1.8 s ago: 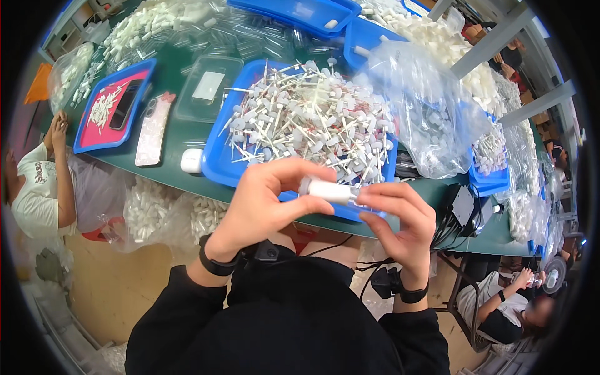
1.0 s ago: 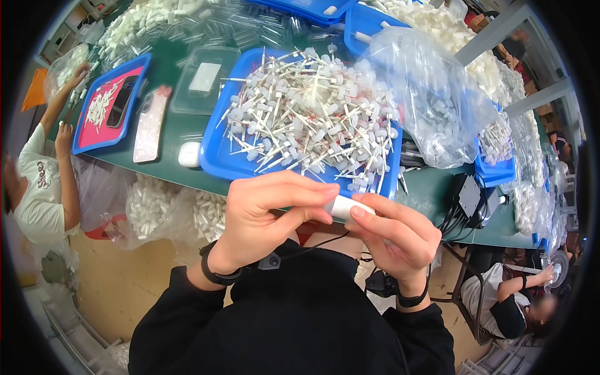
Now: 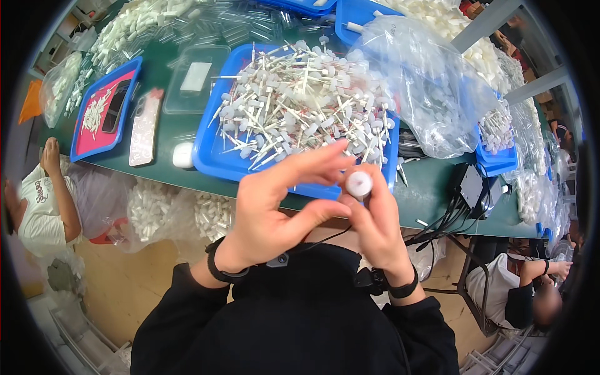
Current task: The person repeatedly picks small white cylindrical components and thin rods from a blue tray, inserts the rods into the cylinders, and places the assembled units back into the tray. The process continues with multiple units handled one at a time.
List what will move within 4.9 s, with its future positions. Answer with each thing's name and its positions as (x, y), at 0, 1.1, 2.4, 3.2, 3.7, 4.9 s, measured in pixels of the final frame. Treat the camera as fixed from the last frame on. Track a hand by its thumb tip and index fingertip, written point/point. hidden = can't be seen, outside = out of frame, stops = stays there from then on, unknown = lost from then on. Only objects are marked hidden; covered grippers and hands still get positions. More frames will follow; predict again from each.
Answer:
white cylinder unit with cap and clear sleeve: (359, 185) (370, 183) (323, 72) (323, 72) (323, 72) (283, 120)
left hand: (337, 201)/(337, 153) (289, 184)/(294, 163) (245, 177)/(250, 161) (244, 175)/(250, 163) (247, 176)/(252, 165) (275, 138)/(270, 110)
right hand: (349, 193)/(347, 186) (375, 155)/(371, 200) (419, 60)/(419, 60) (330, 32)/(317, 25) (299, 47)/(280, 40) (294, 133)/(309, 112)

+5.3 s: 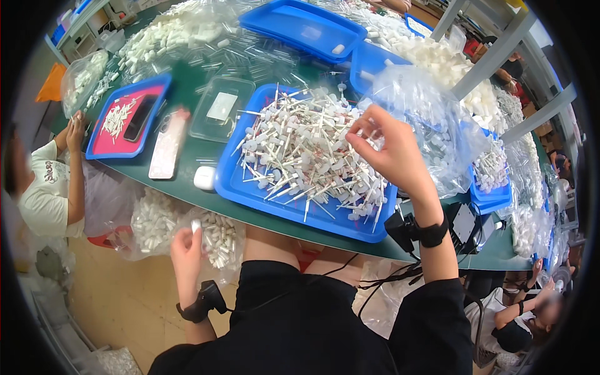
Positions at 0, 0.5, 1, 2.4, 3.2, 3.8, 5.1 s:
white cylinder: hidden hidden hidden hidden hidden (424, 181) (362, 249)
left hand: (196, 231)/(198, 235) (242, 250)/(240, 250) (292, 243)/(292, 231) (285, 243)/(287, 238) (316, 147)/(308, 138) (321, 134)/(311, 122) (329, 255)/(338, 242)
right hand: (350, 139)/(356, 132) (322, 141)/(327, 134) (437, 138)/(440, 141) (385, 63)/(385, 63) (435, 69)/(437, 52) (418, 190)/(423, 170) (355, 260)/(371, 239)

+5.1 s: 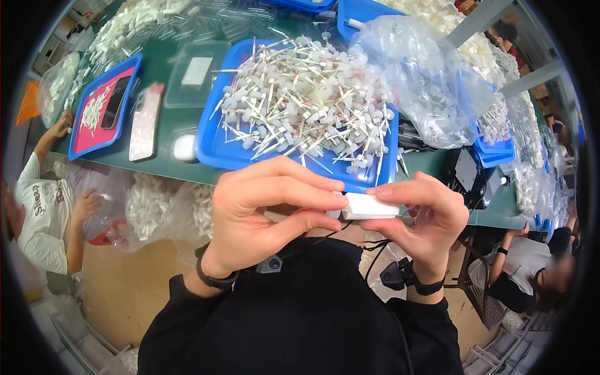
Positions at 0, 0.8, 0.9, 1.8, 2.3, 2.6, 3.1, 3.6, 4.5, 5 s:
white cylinder: (369, 206) (337, 186) (338, 187) (363, 203) (361, 213) (356, 214) (358, 220) (369, 175) (364, 173) (370, 181)
clear plastic sleeve: hidden (405, 193) (398, 192) (390, 210) (383, 220) (383, 220) hidden hidden hidden hidden
thin white rod with gray cap: (336, 205) (308, 186) (309, 187) (338, 201) (345, 213) (343, 215) (340, 219) hidden hidden hidden
left hand: (331, 216)/(340, 200) (320, 200)/(326, 179) (323, 200)/(328, 179) (326, 208)/(335, 191) (330, 217)/(343, 203) (329, 211)/(343, 202) (331, 224)/(342, 206) (328, 185)/(321, 120) (300, 186)/(297, 151) (304, 188)/(303, 161)
right hand: (362, 220)/(379, 194) (377, 203)/(400, 161) (372, 203)/(392, 167) (358, 220)/(367, 188) (349, 222)/(360, 196) (350, 226)/(358, 205) (342, 231)/(362, 210) (364, 171)/(353, 183) (380, 142)/(368, 189) (378, 157)/(373, 200)

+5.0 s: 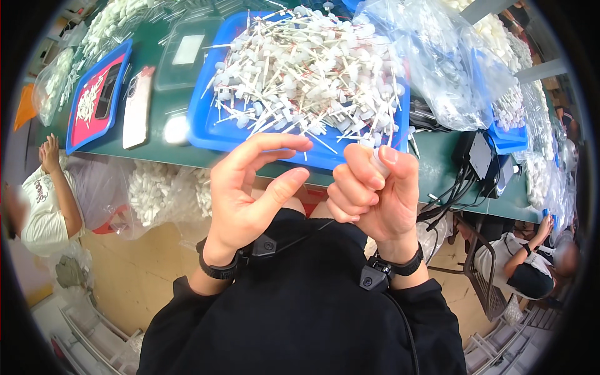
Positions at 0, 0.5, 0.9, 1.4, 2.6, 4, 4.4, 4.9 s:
white cylinder: (379, 164) (379, 161) (383, 166) (375, 161) (376, 171) (337, 190) (329, 184) (310, 174)
left hand: (303, 172)/(301, 140) (299, 172)/(298, 141) (297, 172)/(298, 142) (296, 175)/(294, 145) (290, 179)/(290, 147) (329, 205)/(341, 174) (322, 186)/(336, 161) (319, 181)/(322, 156)
right hand: (388, 137)/(381, 186) (384, 124)/(378, 182) (379, 134)/(384, 188) (378, 122)/(375, 183) (374, 129)/(376, 193) (391, 127)/(289, 194) (338, 136)/(306, 186) (326, 145)/(300, 184)

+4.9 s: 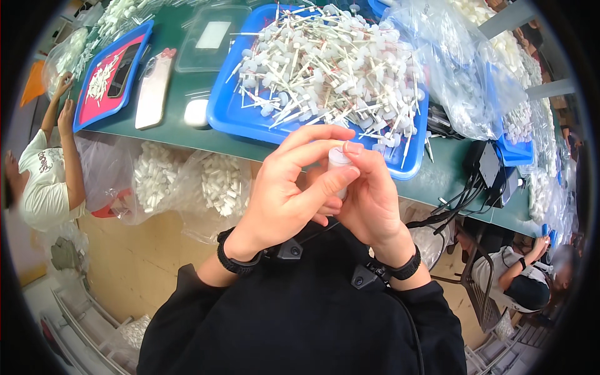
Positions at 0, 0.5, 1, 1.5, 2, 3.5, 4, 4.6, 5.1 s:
white cylinder: (338, 165) (338, 165) (204, 172) hidden hidden hidden hidden hidden hidden
thin white rod with gray cap: hidden hidden hidden hidden hidden (335, 84) (337, 104) (280, 110) (281, 116)
left hand: (348, 172)/(350, 149) (342, 175)/(346, 152) (194, 164)/(201, 149) (226, 179)/(215, 189) (266, 159)/(277, 135) (307, 111)/(300, 75) (314, 124)/(307, 86) (261, 123)/(256, 108) (260, 126)/(257, 110)
right hand: (358, 138)/(329, 174) (346, 136)/(322, 165) (352, 152)/(313, 166) (377, 123)/(375, 117) (358, 54)/(356, 56) (464, 61)/(461, 42) (457, 104)/(461, 78) (344, 5)/outside (339, 6)/(328, 1)

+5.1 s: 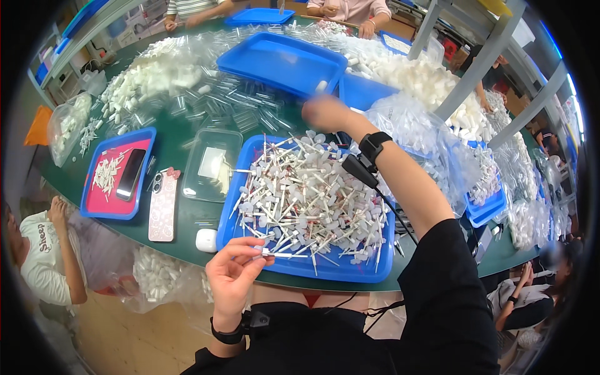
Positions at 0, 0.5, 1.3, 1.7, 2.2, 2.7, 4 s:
thin white rod with gray cap: (277, 254) (281, 253) (277, 249) (301, 241) (349, 277) (355, 294) (352, 292)
white cylinder: (322, 86) (322, 86) (357, 137) (386, 186) (392, 270) (379, 288) (356, 289)
left hand: (262, 261)/(259, 252) (263, 260)/(261, 250) (264, 256)/(258, 241) (286, 260)/(271, 240) (326, 290)/(324, 282) (338, 299)/(344, 300) (348, 299)/(351, 281)
right hand: (316, 123)/(306, 118) (358, 95)/(356, 83) (316, 92)/(318, 87) (380, 198)/(374, 169) (381, 281)/(384, 262) (378, 301)/(375, 277) (397, 287)/(406, 260)

